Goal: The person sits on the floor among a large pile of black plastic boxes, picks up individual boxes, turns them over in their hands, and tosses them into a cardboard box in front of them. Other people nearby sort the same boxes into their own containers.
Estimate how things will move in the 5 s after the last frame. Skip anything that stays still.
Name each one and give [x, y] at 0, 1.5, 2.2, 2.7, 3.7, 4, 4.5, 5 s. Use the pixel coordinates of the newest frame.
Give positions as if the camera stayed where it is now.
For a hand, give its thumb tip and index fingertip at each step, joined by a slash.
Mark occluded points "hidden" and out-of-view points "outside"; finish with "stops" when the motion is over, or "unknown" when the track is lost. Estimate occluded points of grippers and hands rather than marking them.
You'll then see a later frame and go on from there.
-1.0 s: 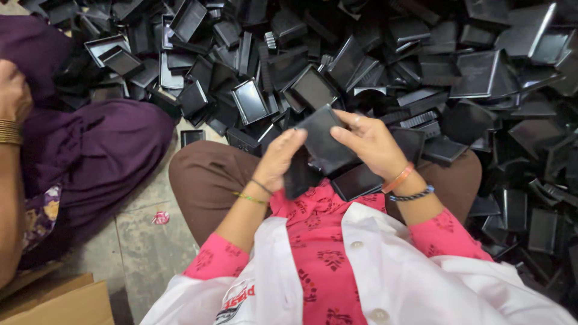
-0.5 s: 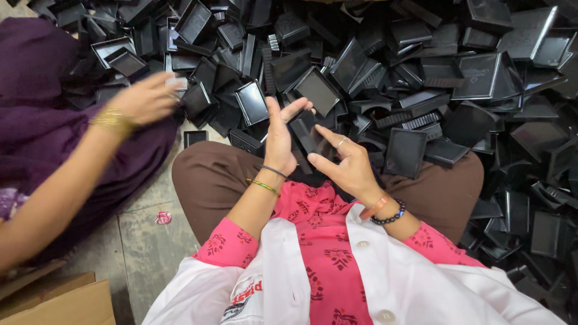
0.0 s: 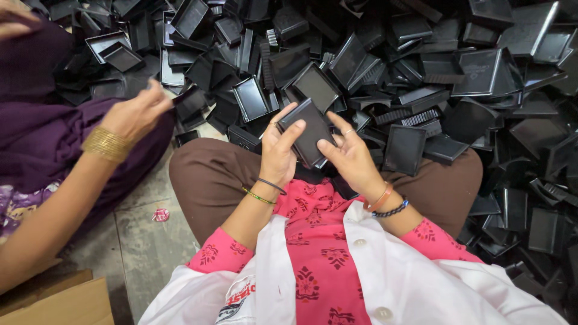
black plastic box: [307, 133] [197, 127] [324, 102] [297, 138] [307, 131] [273, 138] [313, 129] [307, 124]
ribbed black plastic piece: hidden hidden hidden hidden [335, 50] [332, 51] [303, 123] [301, 125]
left hand: [300, 123]/[296, 106] [174, 111]/[164, 96] [299, 87]/[315, 92] [269, 100]/[293, 112] [288, 110]/[286, 103] [252, 105]/[264, 100] [275, 84]/[303, 90] [265, 93]/[297, 90]
right hand: [321, 147]/[322, 121] [254, 133]/[251, 122] [320, 126]/[336, 94] [309, 160]/[314, 135] [316, 127]/[318, 116] [341, 53]/[342, 45] [316, 159]/[321, 122] [308, 149]/[312, 119]

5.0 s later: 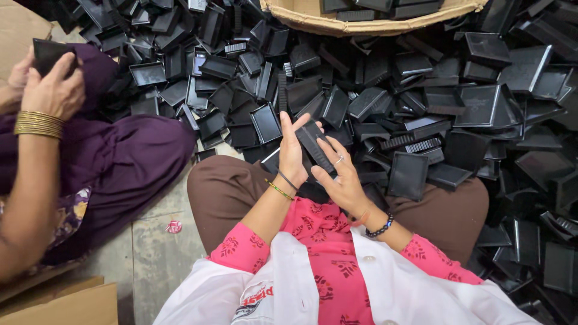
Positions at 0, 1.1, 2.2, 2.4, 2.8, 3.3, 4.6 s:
black plastic box with ribbed edge: hidden [316, 115] [320, 146] [322, 136] [317, 158] hidden hidden
left hand: [279, 117]/[310, 116] [274, 129]/[290, 136] [302, 117]/[318, 120] [286, 113]/[314, 108] [283, 129]/[304, 141] [249, 123]/[271, 126] [293, 120]/[322, 118]
right hand: [317, 170]/[321, 142] [338, 115]/[333, 92] [324, 176]/[330, 142] [327, 161]/[332, 135] [321, 191]/[327, 163] [364, 116]/[363, 97] [314, 156]/[321, 133]

